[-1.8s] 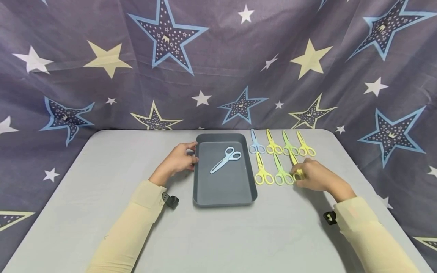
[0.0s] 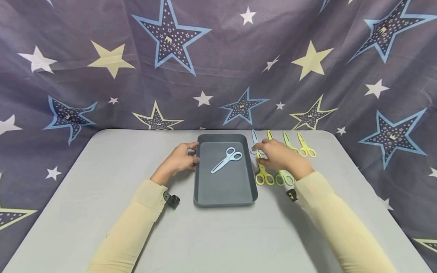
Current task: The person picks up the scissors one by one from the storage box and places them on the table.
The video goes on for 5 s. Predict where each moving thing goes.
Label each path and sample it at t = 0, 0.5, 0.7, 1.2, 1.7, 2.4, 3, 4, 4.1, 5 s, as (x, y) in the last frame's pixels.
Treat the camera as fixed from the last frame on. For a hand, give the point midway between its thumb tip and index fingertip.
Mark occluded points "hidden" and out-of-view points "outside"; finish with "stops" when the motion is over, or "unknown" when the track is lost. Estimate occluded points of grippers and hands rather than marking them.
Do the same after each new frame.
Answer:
light blue scissors: (227, 159) (227, 159) (227, 160) (226, 160) (225, 161) (224, 162) (223, 160) (225, 159) (226, 158) (234, 148)
right hand: (249, 155) (226, 154) (224, 155) (223, 157) (221, 160) (224, 163) (220, 168) (221, 170) (221, 170) (229, 162)

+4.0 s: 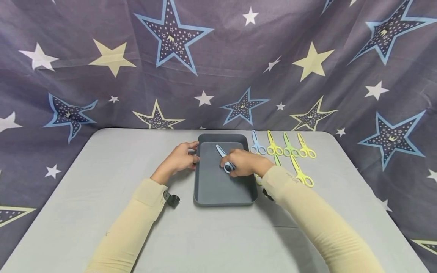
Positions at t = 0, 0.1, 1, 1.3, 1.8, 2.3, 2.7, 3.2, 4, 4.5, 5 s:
light blue scissors: (225, 159) (226, 158) (234, 148) (246, 144) (275, 149) (301, 155) (314, 164) (316, 171) stops
right hand: (221, 170) (221, 170) (229, 162) (240, 160) (267, 164) (292, 169) (305, 176) (308, 182) (307, 183) (306, 184) (299, 176)

